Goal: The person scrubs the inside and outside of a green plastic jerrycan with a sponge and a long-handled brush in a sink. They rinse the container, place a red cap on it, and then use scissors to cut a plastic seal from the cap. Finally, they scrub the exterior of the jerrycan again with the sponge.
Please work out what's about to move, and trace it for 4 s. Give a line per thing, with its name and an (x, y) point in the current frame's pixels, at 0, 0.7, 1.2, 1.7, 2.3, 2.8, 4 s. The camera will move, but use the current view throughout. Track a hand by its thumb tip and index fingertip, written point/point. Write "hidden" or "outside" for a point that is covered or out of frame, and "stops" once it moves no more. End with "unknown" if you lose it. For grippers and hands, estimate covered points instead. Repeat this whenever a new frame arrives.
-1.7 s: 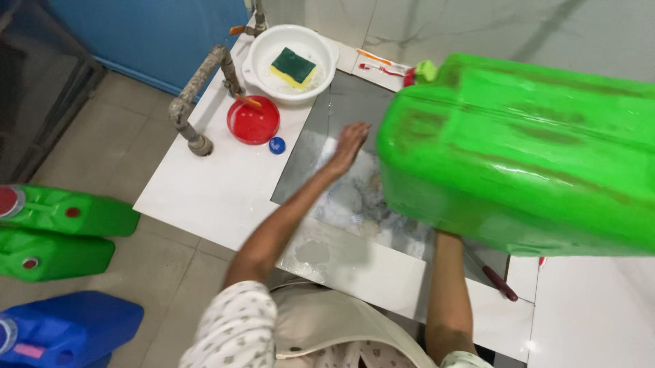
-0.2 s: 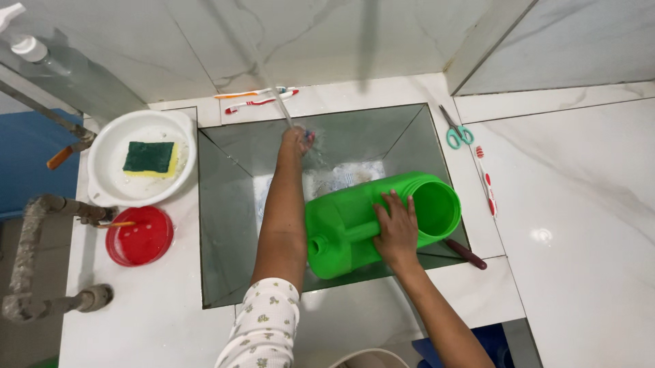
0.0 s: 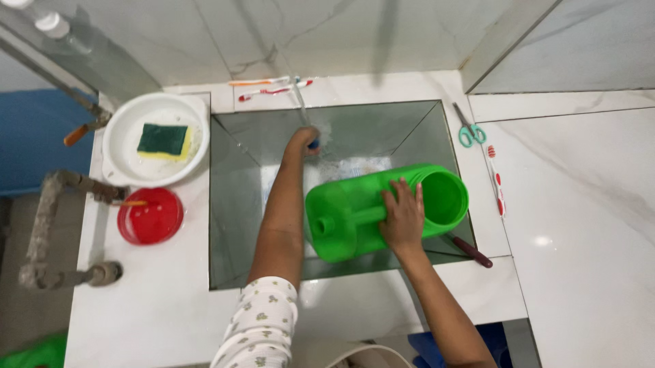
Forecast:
green jerrycan with blue spout cap: (379, 212) (356, 212) (358, 212) (355, 213) (354, 216) (355, 214) (372, 203)
small blue cap: (313, 144) (290, 208) (292, 218) (287, 213) hidden hidden hidden
left hand: (317, 128)/(317, 128) (291, 188)/(282, 219) (298, 209)/(286, 213) (283, 198)/(280, 224) (281, 191)/(280, 203) (292, 194)/(280, 191) (314, 183)/(301, 187)
right hand: (390, 216)/(384, 192) (360, 201)/(359, 187) (361, 200)/(360, 189) (356, 202)/(355, 190) (351, 200)/(349, 191) (354, 198)/(353, 187) (374, 184)/(370, 174)

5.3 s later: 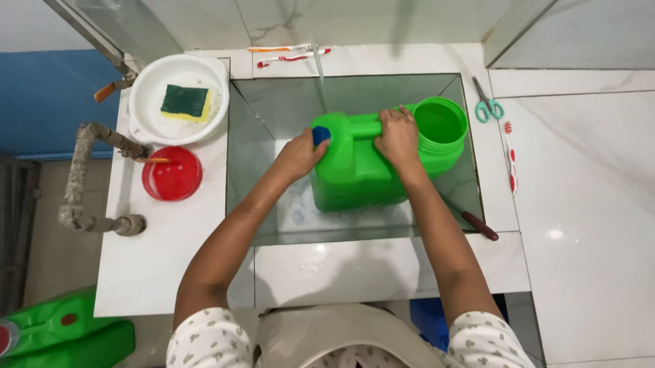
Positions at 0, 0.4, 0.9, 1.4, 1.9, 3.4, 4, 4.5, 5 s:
green jerrycan with blue spout cap: (381, 156) (383, 157) (384, 164) (380, 190) stops
small blue cap: (321, 136) (325, 145) (331, 157) (341, 195) (338, 191) stops
large red screw lid: (171, 174) (171, 174) (171, 174) (171, 174) (285, 118) (301, 68) (301, 57) (322, 67) (321, 59)
left hand: (328, 142)/(311, 138) (334, 159)/(335, 140) (339, 157)/(326, 157) (230, 169)/(230, 163) (281, 129)/(280, 127) (300, 88)/(301, 83) (301, 92)/(305, 90) (155, 73)/(115, 67) (144, 81)/(109, 80)
right hand: (385, 132)/(383, 122) (388, 139)/(384, 128) (397, 154)/(395, 143) (411, 201)/(403, 181) (306, 38)/(303, 42) (299, 31)/(298, 39) (308, 76)/(302, 61) (327, 97)/(319, 93) (317, 93)/(313, 89)

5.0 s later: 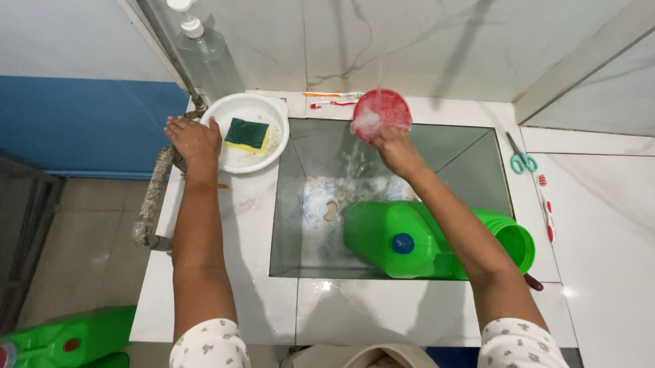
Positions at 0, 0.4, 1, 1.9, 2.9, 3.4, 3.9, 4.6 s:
green jerrycan with blue spout cap: (428, 241) (428, 241) (428, 241) (428, 241) (416, 233) (418, 233) (427, 217) (431, 204)
small blue cap: (402, 243) (402, 243) (402, 243) (402, 243) (369, 243) (371, 229) (385, 191) (375, 200)
large red screw lid: (382, 116) (377, 118) (359, 128) (480, 170) (478, 234) (479, 228) (488, 212) (501, 166)
left hand: (210, 120)/(178, 117) (211, 117)/(178, 113) (354, 140)/(354, 135) (455, 202)/(448, 202) (421, 249)/(418, 244) (420, 241)/(421, 237) (426, 212)/(428, 210) (452, 209)/(449, 206)
right hand: (377, 146)/(373, 142) (381, 149)/(372, 143) (362, 101)/(357, 108) (466, 192)/(476, 149) (454, 256)/(456, 223) (454, 246)/(460, 211) (468, 236)/(459, 200) (469, 166)/(505, 153)

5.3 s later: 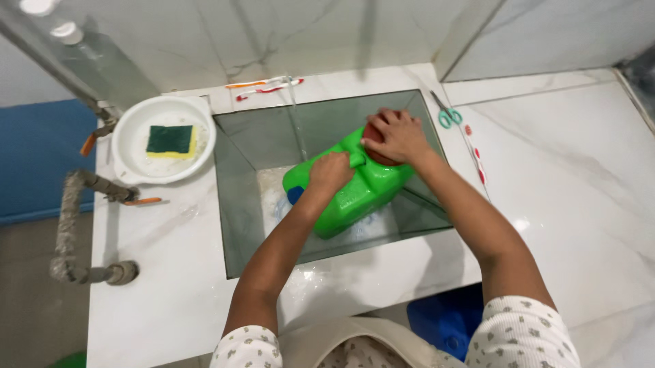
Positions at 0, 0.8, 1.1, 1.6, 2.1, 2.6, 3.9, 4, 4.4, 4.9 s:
green jerrycan with blue spout cap: (350, 182) (310, 172) (319, 161) (303, 184) (222, 189) (142, 244) outside outside hidden outside
small blue cap: (296, 195) (259, 165) (246, 153) (261, 251) (153, 335) hidden outside outside outside outside
large red screw lid: (385, 140) (278, 121) (337, 108) (276, 138) (140, 182) outside outside outside hidden hidden
left hand: (349, 166)/(344, 165) (274, 160)/(267, 159) (306, 134)/(293, 117) (273, 189)/(266, 179) (158, 276)/(154, 262) outside outside outside outside outside
right hand: (363, 147)/(369, 121) (286, 88)/(283, 97) (284, 84)/(280, 90) (280, 79)/(276, 86) (257, 97)/(261, 102) (185, 112)/(204, 103) outside outside outside outside

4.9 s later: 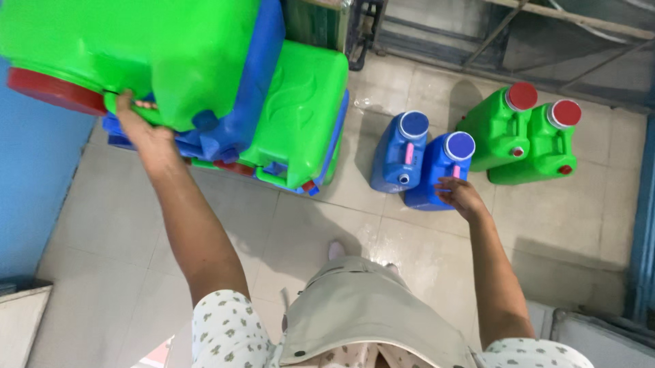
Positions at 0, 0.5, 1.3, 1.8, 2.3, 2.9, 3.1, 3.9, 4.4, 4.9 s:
green jerrycan with blue spout cap: (128, 51) (201, 34) hidden hidden hidden hidden hidden hidden hidden hidden
green jerrycan with red lid: (496, 130) (496, 130) (492, 109) (481, 144) (523, 171) outside outside outside outside outside
green jerrycan with red lid: (537, 145) (537, 145) (554, 127) (523, 223) (522, 272) (491, 285) stops
small red cap: (518, 152) (518, 152) (494, 144) (478, 175) (497, 157) hidden hidden outside outside outside
white printed plastic seal: (517, 152) (517, 152) (494, 142) (479, 173) (496, 158) hidden hidden outside outside outside
left hand: (125, 91)/(129, 96) (206, 77)/(144, 83) (489, 125)/(478, 107) (478, 153)/(476, 144) (515, 157)/(518, 153) outside outside outside outside outside
right hand: (447, 179)/(438, 178) (458, 188)/(449, 181) (533, 155)/(555, 149) (518, 258)/(531, 258) (504, 259)/(530, 272) outside outside outside outside outside

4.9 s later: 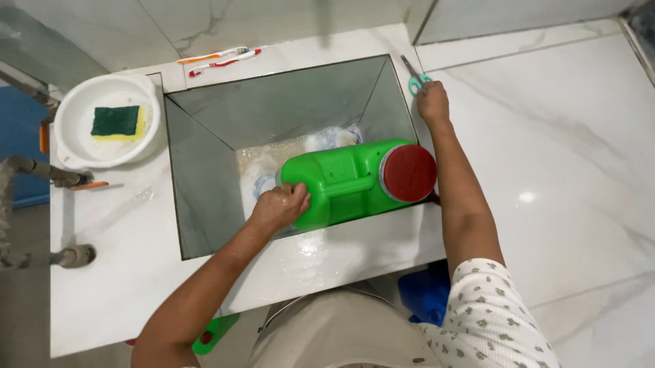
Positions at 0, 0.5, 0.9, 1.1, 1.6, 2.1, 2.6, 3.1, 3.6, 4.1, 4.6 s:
teal-handled scissors: (417, 79) (403, 69) (322, 167) (289, 222) (253, 229) (239, 202) (199, 219) (220, 200) (260, 161) (261, 114) (411, 151)
small red cap: (303, 195) (292, 192) (247, 191) (244, 193) (237, 190) (228, 193) (215, 199) (218, 198) (236, 188) (208, 178) hidden
white printed plastic seal: (306, 195) (295, 191) (249, 189) (245, 192) (236, 187) (229, 191) (215, 197) (219, 197) (250, 172) (257, 129) hidden
left hand: (310, 195)/(296, 193) (301, 197)/(287, 190) (259, 186)/(252, 185) (246, 191)/(237, 179) (241, 194)/(238, 183) (235, 193)/(229, 186) (223, 206)/(222, 192) (224, 203)/(218, 191) (246, 195)/(236, 189) (214, 169)/(200, 169) (141, 199)/(122, 213)
right hand: (421, 91)/(425, 86) (405, 79)/(412, 79) (316, 174)/(318, 177) (294, 210)/(295, 231) (272, 212)/(273, 238) (252, 196)/(256, 214) (230, 211)/(224, 199) (236, 197)/(239, 186) (260, 156)/(265, 149) (277, 119)/(282, 109) (408, 148)/(415, 149)

